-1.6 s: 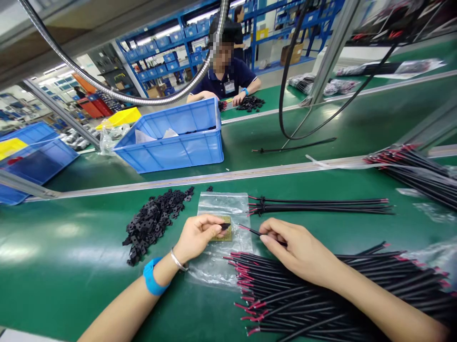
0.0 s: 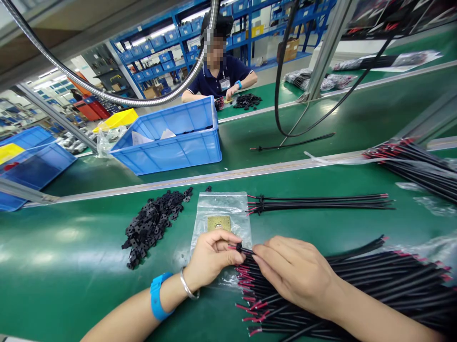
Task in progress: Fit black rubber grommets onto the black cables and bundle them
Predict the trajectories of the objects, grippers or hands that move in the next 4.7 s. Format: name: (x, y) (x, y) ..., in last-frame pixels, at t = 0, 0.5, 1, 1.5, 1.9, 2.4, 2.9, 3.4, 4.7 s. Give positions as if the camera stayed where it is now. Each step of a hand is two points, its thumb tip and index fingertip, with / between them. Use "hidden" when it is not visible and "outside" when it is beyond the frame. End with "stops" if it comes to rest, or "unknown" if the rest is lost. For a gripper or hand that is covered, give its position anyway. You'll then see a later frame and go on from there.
black cable with red wire ends: (307, 263) (305, 266) (304, 259) (305, 258) (330, 220) (323, 212) stops
black rubber grommet: (239, 248) (246, 259) (247, 253) (246, 252) (265, 220) stops
black rubber grommet: hidden hidden hidden hidden hidden hidden (218, 221) (228, 228) (225, 232)
left hand: (244, 258)/(239, 242) (253, 273)/(251, 255) (242, 259)/(241, 242) (240, 257)/(239, 235) (186, 207)/(186, 199) (189, 203)/(188, 201) (217, 223)/(222, 216) (224, 232)/(227, 215) (224, 234)/(219, 222)
right hand: (261, 256)/(255, 255) (258, 262)/(257, 271) (258, 254)/(255, 256) (257, 253)/(253, 252) (278, 217)/(270, 218) (266, 246)/(267, 249) (266, 239)/(271, 247) (266, 237)/(261, 237) (267, 247)/(263, 251)

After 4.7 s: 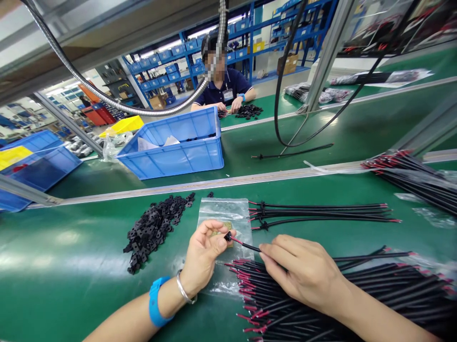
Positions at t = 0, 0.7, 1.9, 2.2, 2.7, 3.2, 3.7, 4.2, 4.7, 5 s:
black cable with red wire ends: (307, 262) (308, 270) (306, 259) (320, 234) (321, 221) stops
black rubber grommet: (228, 237) (242, 258) (249, 255) (262, 228) (265, 223) stops
left hand: (226, 239)/(221, 227) (249, 273)/(244, 253) (246, 261)/(243, 244) (222, 233)/(223, 218) (181, 208)/(182, 208) (178, 203)/(182, 200) (225, 233)/(226, 226) (226, 236)/(229, 235) (225, 229)/(224, 235) (227, 230)/(221, 238)
right hand: (268, 253)/(265, 258) (263, 265)/(258, 268) (260, 260)/(257, 262) (271, 234)/(268, 234) (282, 222)/(271, 217) (273, 266)/(279, 275) (272, 240)/(269, 244) (274, 236)/(269, 237) (268, 244)/(260, 241) (265, 251)/(258, 249)

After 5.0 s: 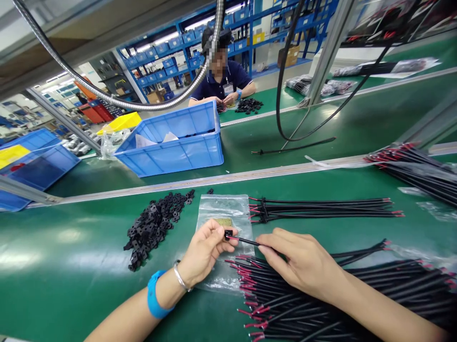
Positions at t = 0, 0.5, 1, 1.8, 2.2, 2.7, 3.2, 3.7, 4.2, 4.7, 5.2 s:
black cable with red wire ends: (303, 258) (303, 259) (305, 266) (304, 269) (305, 267) (303, 265) (308, 204) (308, 198) (302, 196) stops
black rubber grommet: (228, 235) (232, 238) (238, 254) (249, 260) (251, 259) (248, 256) (268, 212) (266, 210) hidden hidden hidden
black rubber grommet: hidden hidden hidden hidden hidden hidden hidden hidden hidden (208, 212) (228, 229)
left hand: (227, 227)/(221, 235) (232, 243)/(226, 233) (249, 269)/(241, 249) (253, 280)/(243, 248) (246, 265)/(240, 249) (240, 260)/(242, 245) (188, 203)/(185, 193) (174, 202)/(177, 201) (180, 202)/(179, 200) (210, 218)/(208, 212) (226, 236)/(227, 235)
right hand: (265, 248)/(258, 245) (268, 250)/(260, 247) (262, 260)/(257, 260) (262, 265)/(258, 269) (262, 263)/(258, 267) (259, 260)/(252, 256) (277, 210)/(273, 207) (284, 213)/(282, 216) (270, 249)/(266, 247) (271, 277)/(278, 281) (278, 243)/(274, 241)

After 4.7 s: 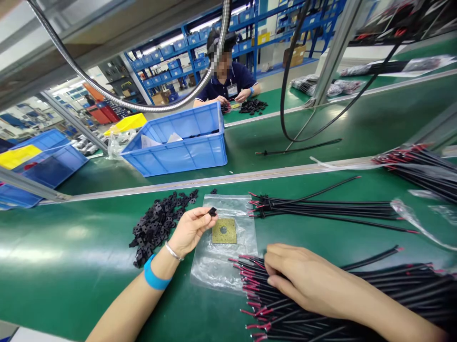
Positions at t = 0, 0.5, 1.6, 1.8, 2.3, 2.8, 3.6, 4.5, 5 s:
black cable with red wire ends: hidden (320, 257) (321, 270) (321, 266) (318, 268) (315, 267) (320, 262) (334, 221) (327, 220)
black rubber grommet: (212, 211) (231, 228) (247, 249) (248, 249) (255, 261) (253, 258) (266, 248) (269, 222) (261, 227)
left hand: (213, 217)/(212, 211) (229, 235)/(231, 234) (250, 263)/(241, 240) (250, 262)/(246, 241) (258, 275)/(257, 255) (256, 275)/(252, 242) (238, 235)/(238, 219) (222, 232)/(223, 218) (222, 233)/(225, 227)
right hand: (275, 277)/(281, 280) (282, 242)/(278, 240) (275, 258)/(266, 256) (274, 257)/(268, 258) (269, 267)/(266, 274) (268, 262)/(263, 267) (285, 253)/(271, 247) (279, 223)/(271, 219) (282, 221)/(277, 221)

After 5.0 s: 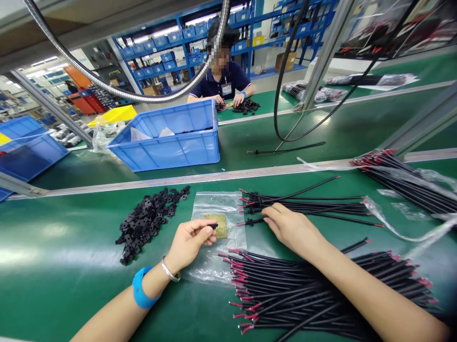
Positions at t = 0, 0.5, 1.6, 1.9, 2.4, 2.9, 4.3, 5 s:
black rubber grommet: (251, 222) (248, 213) (248, 213) (248, 213) (248, 213) (248, 213) (248, 213) hidden
black cable with red wire ends: hidden hidden hidden (294, 265) (297, 257) (301, 264) (298, 263) (302, 213)
black rubber grommet: (214, 226) (212, 223) (220, 235) (220, 235) (221, 238) (235, 255) (242, 260) (249, 212)
left hand: (214, 228)/(216, 223) (210, 225)/(212, 223) (219, 232)/(214, 238) (219, 240)/(217, 232) (220, 245)/(220, 232) (241, 271)/(237, 250) (235, 265)/(240, 247) (175, 206)/(179, 204)
right hand: (270, 217)/(265, 217) (263, 243)/(261, 243) (262, 268)/(263, 269) (265, 256)/(266, 260) (264, 249)/(260, 252) (253, 263)/(252, 268) (251, 260)/(253, 275) (275, 218)/(257, 211)

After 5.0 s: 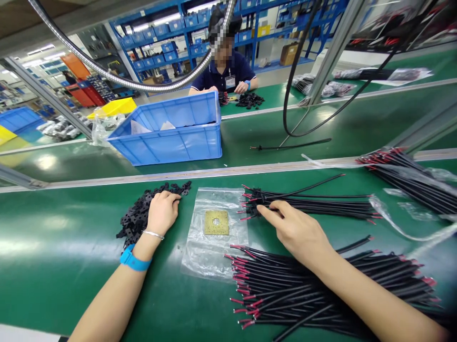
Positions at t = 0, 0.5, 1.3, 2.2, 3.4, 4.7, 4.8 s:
black cable with red wire ends: hidden hidden (300, 267) (299, 249) (305, 258) (306, 250) (306, 249)
black rubber grommet: hidden hidden (209, 211) (224, 223) (237, 241) (247, 248) (246, 247)
left hand: (176, 201)/(180, 199) (176, 199)/(178, 196) (204, 210)/(206, 211) (217, 224)/(217, 230) (236, 251)/(226, 234) (242, 257)/(239, 229) (238, 254)/(235, 232)
right hand: (279, 215)/(260, 207) (270, 210)/(261, 204) (264, 251)/(270, 260) (266, 238)/(263, 238) (260, 250)/(257, 249) (259, 248)/(252, 253) (257, 248)/(251, 252)

